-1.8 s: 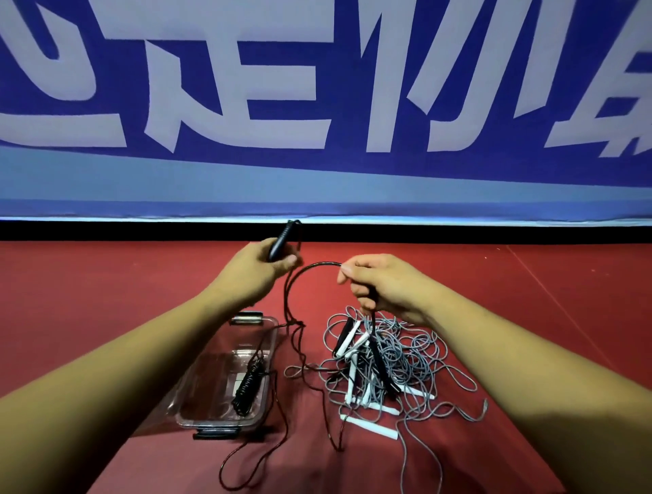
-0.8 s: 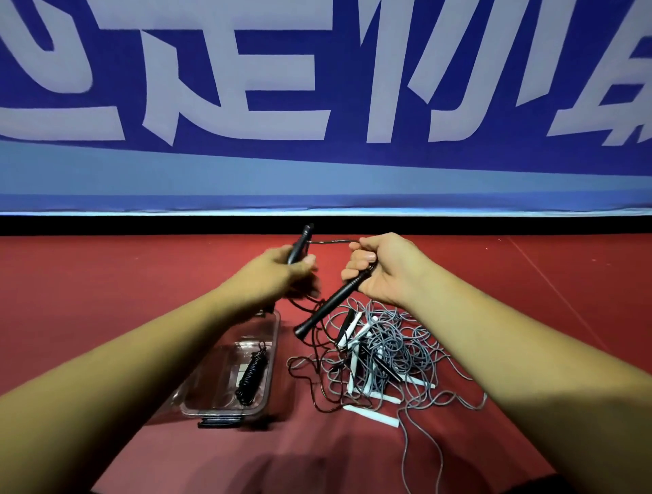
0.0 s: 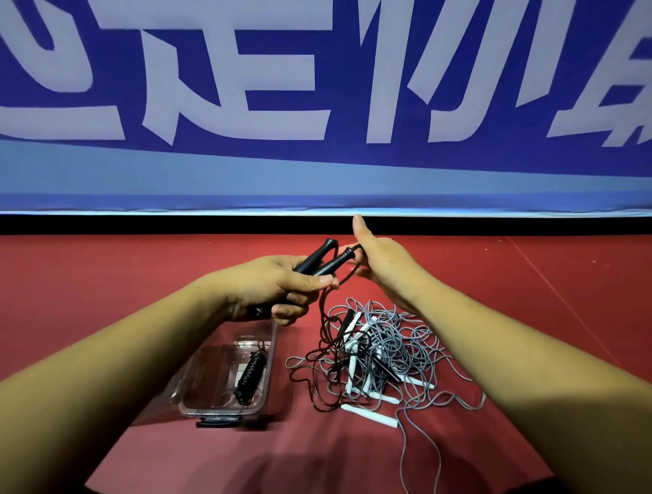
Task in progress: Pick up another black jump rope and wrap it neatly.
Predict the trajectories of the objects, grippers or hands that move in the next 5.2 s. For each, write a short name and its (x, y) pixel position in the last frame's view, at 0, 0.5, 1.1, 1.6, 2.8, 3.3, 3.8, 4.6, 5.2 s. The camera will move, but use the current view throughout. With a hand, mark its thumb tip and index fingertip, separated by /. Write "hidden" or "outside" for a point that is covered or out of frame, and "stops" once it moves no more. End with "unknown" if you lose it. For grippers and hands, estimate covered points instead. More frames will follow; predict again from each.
black jump rope: (316, 277) (304, 260) (301, 232) (249, 220) (273, 230) (188, 237) (218, 242) (276, 298) (253, 221)
left hand: (334, 285)/(331, 289) (317, 266)/(321, 275) (324, 243)/(301, 255) (248, 188)/(271, 199) (281, 237)/(274, 236) (198, 220)/(189, 221) (227, 252)/(217, 246) (258, 319)/(261, 314) (261, 245)/(253, 237)
right hand: (351, 214)/(345, 262) (338, 231)/(331, 232) (345, 212)/(352, 245) (306, 274)/(302, 294) (329, 279)/(331, 279) (337, 287)/(343, 300) (351, 238)/(357, 257) (376, 238)/(376, 248) (328, 270)/(321, 281)

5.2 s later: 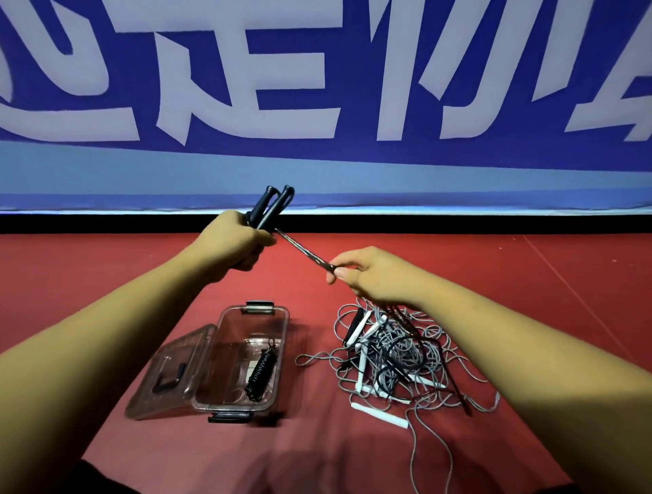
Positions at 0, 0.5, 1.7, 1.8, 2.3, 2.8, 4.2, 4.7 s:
black jump rope: (263, 219) (303, 298) (276, 261) (288, 287) (317, 258) (260, 226) (261, 230) (237, 250)
left hand: (271, 243)/(263, 235) (289, 304)/(289, 300) (263, 270)/(264, 259) (279, 298)/(280, 286) (331, 279)/(336, 245) (263, 241)/(257, 231) (271, 243)/(267, 238) (226, 261)/(225, 242)
right hand: (338, 268)/(330, 280) (320, 260)/(322, 270) (306, 286)/(304, 295) (318, 272)/(312, 284) (352, 255)/(353, 269) (323, 290)/(326, 297) (325, 290)/(323, 303) (308, 288)/(311, 298)

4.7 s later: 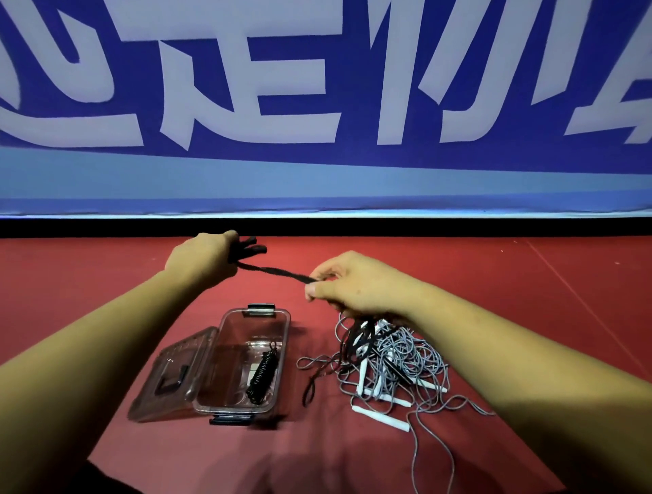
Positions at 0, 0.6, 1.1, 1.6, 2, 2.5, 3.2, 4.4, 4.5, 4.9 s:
black jump rope: (238, 253) (305, 279) (274, 268) (297, 244) (261, 224) (295, 287) (303, 234) (301, 311) (301, 296) (251, 213)
left hand: (227, 264)/(227, 245) (319, 303)/(319, 288) (269, 282)/(295, 258) (313, 262)/(313, 252) (274, 237)/(263, 227) (285, 303)/(294, 293) (318, 246)/(322, 227) (295, 328)/(293, 325) (306, 320)/(300, 315) (262, 200)/(262, 197)
right hand: (307, 290)/(310, 301) (381, 244)/(378, 252) (359, 298)/(360, 286) (318, 256)/(310, 258) (321, 273)/(318, 284) (320, 257)/(320, 263) (329, 270)/(318, 281) (363, 247)/(354, 249) (364, 250)/(361, 257) (335, 325)/(338, 321)

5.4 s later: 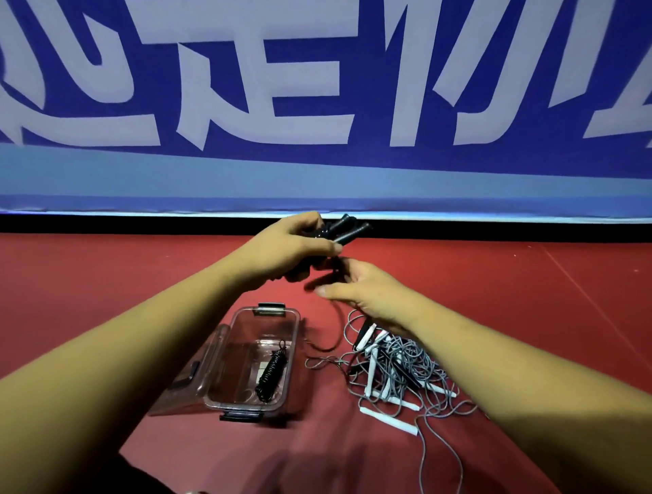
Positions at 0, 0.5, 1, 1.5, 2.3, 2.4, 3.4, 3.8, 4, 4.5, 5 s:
black jump rope: (316, 244) (286, 234) (319, 283) (288, 215) (310, 238) (304, 235) (328, 256) (309, 236) (291, 231) (285, 239) (336, 293)
left hand: (336, 251)/(315, 248) (303, 247)/(291, 234) (330, 312)/(322, 288) (304, 200)/(313, 190) (335, 230)/(334, 221) (329, 226)/(332, 217) (354, 269)/(347, 268) (332, 234)/(332, 224) (316, 227)/(312, 216) (285, 246)/(286, 225) (364, 313)/(338, 310)
right hand: (315, 292)/(311, 271) (325, 276)/(322, 290) (342, 259)/(340, 262) (353, 280)/(360, 286) (329, 265)/(326, 269) (333, 260)/(326, 268) (355, 245)/(352, 249) (345, 270)/(343, 279) (347, 277)/(351, 281) (325, 275)/(320, 283) (356, 243)/(354, 252)

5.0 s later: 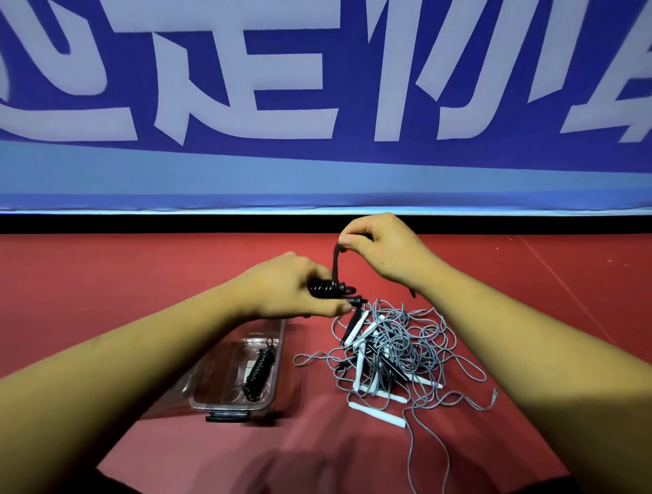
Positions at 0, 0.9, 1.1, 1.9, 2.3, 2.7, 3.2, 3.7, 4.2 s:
black jump rope: (320, 289) (308, 281) (312, 299) (303, 262) (298, 283) (304, 294) (311, 294) (306, 268) (305, 262)
left hand: (348, 308)/(322, 306) (311, 292)/(313, 278) (322, 320)/(310, 312) (331, 268)/(317, 266) (325, 285)/(323, 283) (303, 307)/(305, 297) (337, 319)/(323, 308) (336, 235)/(334, 235) (325, 215)/(337, 220)
right hand: (340, 238)/(338, 247) (323, 293)/(344, 302) (323, 281)/(331, 284) (337, 240)/(336, 258) (337, 262)/(334, 259) (323, 299)/(335, 308) (328, 271)/(355, 290) (338, 232)/(347, 239) (348, 227)/(335, 222)

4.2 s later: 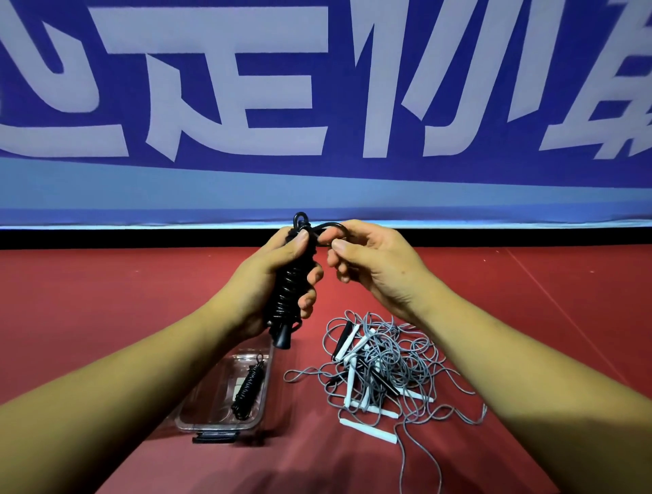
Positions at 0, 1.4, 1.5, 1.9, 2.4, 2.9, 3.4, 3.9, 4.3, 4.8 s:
black jump rope: (291, 280) (302, 292) (302, 289) (305, 297) (306, 294) (305, 296) (296, 288) (291, 288) (294, 281) (288, 277)
left hand: (311, 234)/(323, 238) (319, 239)/(334, 258) (320, 238)/(335, 248) (330, 244)/(334, 258) (340, 263)/(339, 241) (336, 266)/(346, 248) (328, 256)/(328, 241) (323, 256)/(332, 242) (321, 243)/(332, 231) (309, 233)/(322, 227)
right hand: (334, 245)/(321, 240) (339, 239)/(328, 240) (339, 239)/(333, 239) (336, 247)/(335, 248) (346, 249)/(348, 250) (348, 253)/(350, 255) (336, 243)/(331, 247) (327, 246)/(333, 248) (325, 227)/(330, 236) (322, 229)/(317, 227)

